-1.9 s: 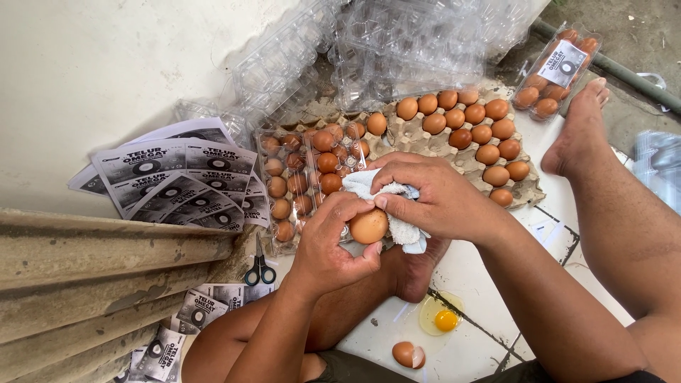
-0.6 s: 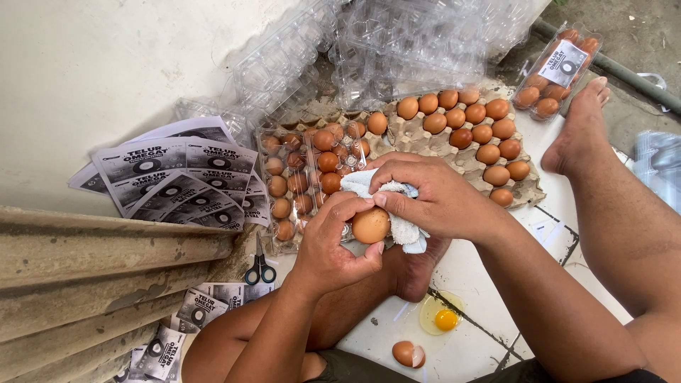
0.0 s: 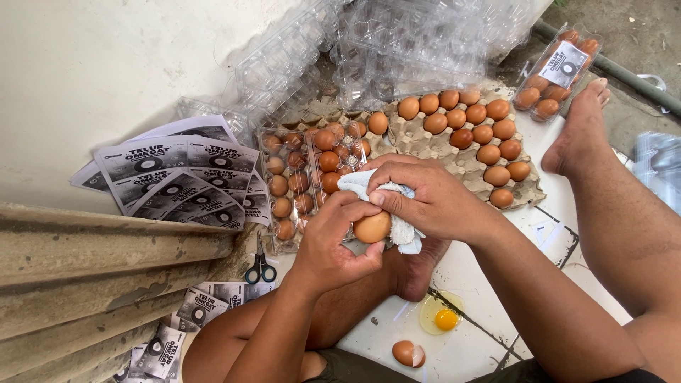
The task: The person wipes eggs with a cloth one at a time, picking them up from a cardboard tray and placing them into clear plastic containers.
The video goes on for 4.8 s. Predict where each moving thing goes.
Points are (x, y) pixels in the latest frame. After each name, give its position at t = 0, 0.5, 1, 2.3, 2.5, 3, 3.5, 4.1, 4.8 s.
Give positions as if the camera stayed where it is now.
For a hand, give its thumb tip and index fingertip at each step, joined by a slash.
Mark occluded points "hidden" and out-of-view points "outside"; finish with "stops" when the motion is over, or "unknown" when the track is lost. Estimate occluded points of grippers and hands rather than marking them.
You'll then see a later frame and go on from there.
light brown egg: (371, 227) (357, 212) (338, 207) (347, 189) (349, 192) (338, 184) (337, 191) (343, 186) (334, 206)
pale blue cloth: (394, 213) (388, 199) (402, 172) (408, 164) (403, 169) (331, 229) (406, 151) (376, 181) (350, 223)
left hand: (387, 240)/(377, 207) (360, 229)/(355, 190) (334, 218)/(340, 180) (359, 207)/(336, 176) (348, 204)/(335, 184) (340, 200)/(334, 181) (349, 207)/(319, 177) (355, 207)/(325, 170) (338, 215)/(342, 184)
right hand: (372, 191)/(369, 199) (379, 174)/(372, 177) (402, 157)/(389, 151) (408, 144)/(408, 111) (403, 152)/(404, 114) (337, 248)/(332, 216) (430, 134)/(432, 111) (392, 177)/(391, 144) (345, 247)/(355, 206)

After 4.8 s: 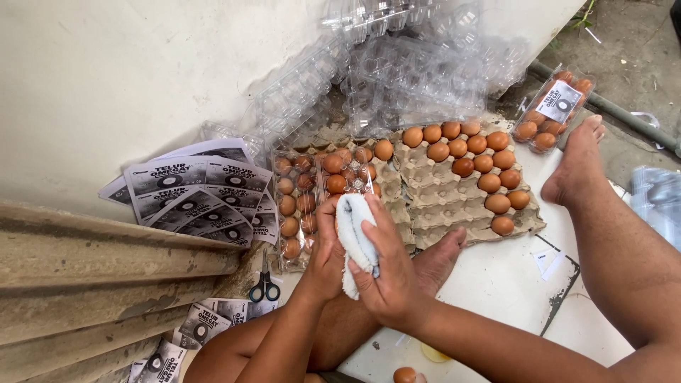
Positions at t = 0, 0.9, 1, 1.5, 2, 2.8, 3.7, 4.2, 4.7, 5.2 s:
light brown egg: (342, 223) (368, 220) (367, 220) (368, 229) (373, 235) (354, 224) (363, 215) stops
pale blue cloth: (356, 239) (423, 167) (422, 169) (420, 170) (424, 166) (371, 212) (399, 197) (385, 220) stops
left hand: (345, 231)/(349, 203) (382, 235)/(361, 215) (380, 233)/(361, 215) (378, 238)/(361, 223) (381, 241)/(366, 229) (373, 224)/(348, 213) (375, 230)/(355, 215) (375, 228)/(350, 217) (374, 227)/(348, 210) (374, 226)/(349, 211)
right hand: (351, 262)/(362, 223) (443, 152)/(448, 135) (442, 153)/(447, 135) (438, 154)/(442, 136) (442, 151)/(446, 133) (371, 221)/(372, 180) (410, 193)/(385, 181) (376, 234)/(362, 198) (371, 233)/(359, 198) (369, 233)/(360, 196)

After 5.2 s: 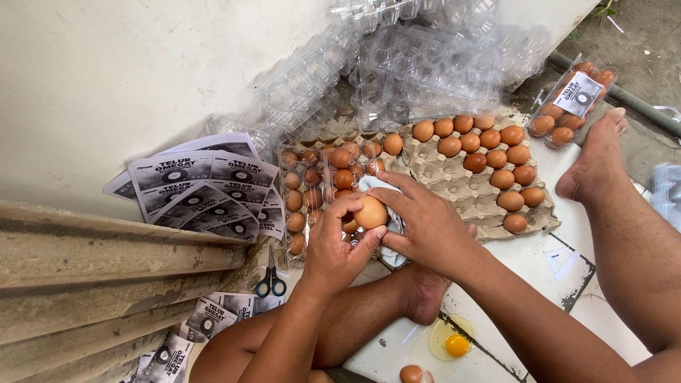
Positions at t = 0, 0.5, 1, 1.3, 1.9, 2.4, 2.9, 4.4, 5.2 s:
light brown egg: (370, 212) (369, 212) (369, 215) (370, 212) (360, 208) (375, 217) (378, 222) stops
pale blue cloth: (392, 219) (391, 218) (391, 219) (392, 220) (412, 192) (408, 223) (408, 230) (408, 240) (406, 244)
left hand: (384, 226)/(357, 209) (384, 224)/(361, 206) (384, 228)/(360, 212) (382, 226)/(354, 222) (376, 225)/(351, 195) (377, 224)/(378, 209) (379, 225)/(382, 214) stops
right hand: (378, 232)/(369, 194) (375, 229)/(369, 193) (379, 230)/(368, 197) (379, 229)/(370, 195) (414, 189)/(406, 171) (391, 214)/(382, 198) (390, 223)/(375, 204) (395, 223)/(372, 209) (401, 217)/(376, 211)

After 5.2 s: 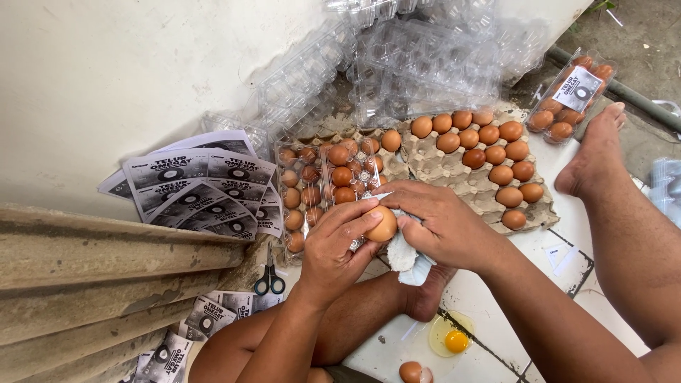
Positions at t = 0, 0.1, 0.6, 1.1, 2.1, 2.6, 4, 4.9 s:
light brown egg: (380, 223) (380, 224) (349, 221) (354, 241) (350, 236) (353, 236) (352, 212) (358, 203)
pale blue cloth: (404, 243) (404, 245) (394, 222) (394, 207) (393, 208) (396, 210) (410, 173) (376, 217)
left hand: (385, 232)/(380, 215) (384, 232)/(381, 214) (355, 234)/(350, 207) (360, 242)/(380, 209) (358, 238)/(375, 205) (361, 238)/(378, 205) (356, 226)/(340, 192) (375, 228)/(368, 200)
right hand: (399, 215)/(375, 209) (393, 223)/(374, 211) (408, 202)/(391, 204) (415, 194)/(405, 188) (489, 175)/(475, 150) (485, 187)/(484, 182) (420, 187)/(430, 159) (370, 228)/(376, 184)

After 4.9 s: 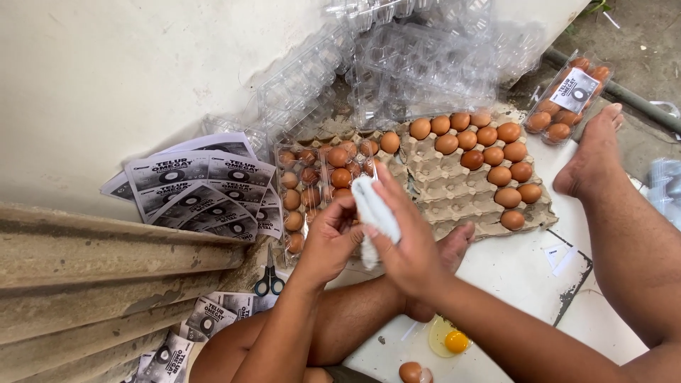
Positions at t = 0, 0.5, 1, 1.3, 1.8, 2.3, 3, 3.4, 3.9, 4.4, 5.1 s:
light brown egg: (356, 203) (359, 198) (363, 202) (365, 205) (369, 209) hidden hidden (376, 216) (372, 219) (372, 222) (372, 226)
pale blue cloth: (373, 216) (362, 229) (376, 216) (359, 226) (385, 226) (384, 213) (376, 210) (393, 218) (395, 214) (375, 211) (386, 205)
left hand: (373, 228)/(367, 200) (360, 219)/(354, 190) (379, 224)/(372, 205) (367, 218)/(362, 210) (376, 227)/(361, 198) (382, 226)/(372, 211) (376, 230)/(372, 226) (386, 232)/(371, 200) (385, 234)/(359, 218) (377, 229)/(375, 218) (376, 230)/(376, 210)
right hand: (368, 226)/(373, 183) (348, 261)/(344, 218) (373, 223)/(376, 183) (351, 246)/(350, 204) (394, 191)/(384, 179) (377, 220)/(384, 180) (368, 222)/(370, 184) (397, 193)/(391, 175) (396, 191)/(394, 173) (369, 219)/(370, 183) (376, 208)/(389, 168)

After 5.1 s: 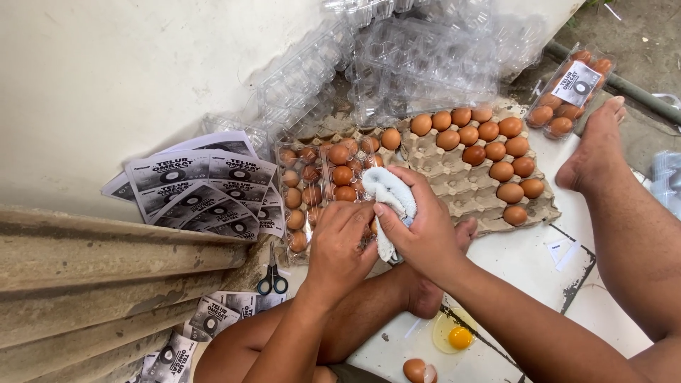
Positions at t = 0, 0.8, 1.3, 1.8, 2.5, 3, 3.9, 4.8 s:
light brown egg: (375, 224) (383, 223) (389, 222) (383, 220) (339, 194) (363, 204) (359, 151) (362, 152)
pale blue cloth: (389, 204) (384, 207) (403, 206) (405, 203) (453, 153) (420, 176) (426, 177) (426, 177)
left hand: (379, 229)/(378, 208) (375, 223)/(370, 211) (397, 233)/(383, 203) (395, 230)/(376, 202) (346, 212)/(329, 182) (363, 223)/(363, 193) (345, 194)/(344, 192) (359, 202)/(356, 195)
right hand: (379, 207)/(392, 166) (372, 215)/(387, 178) (391, 194)/(392, 165) (401, 187)/(403, 166) (443, 141)/(463, 126) (399, 195)/(403, 164) (361, 162)/(363, 143) (449, 150)/(445, 137)

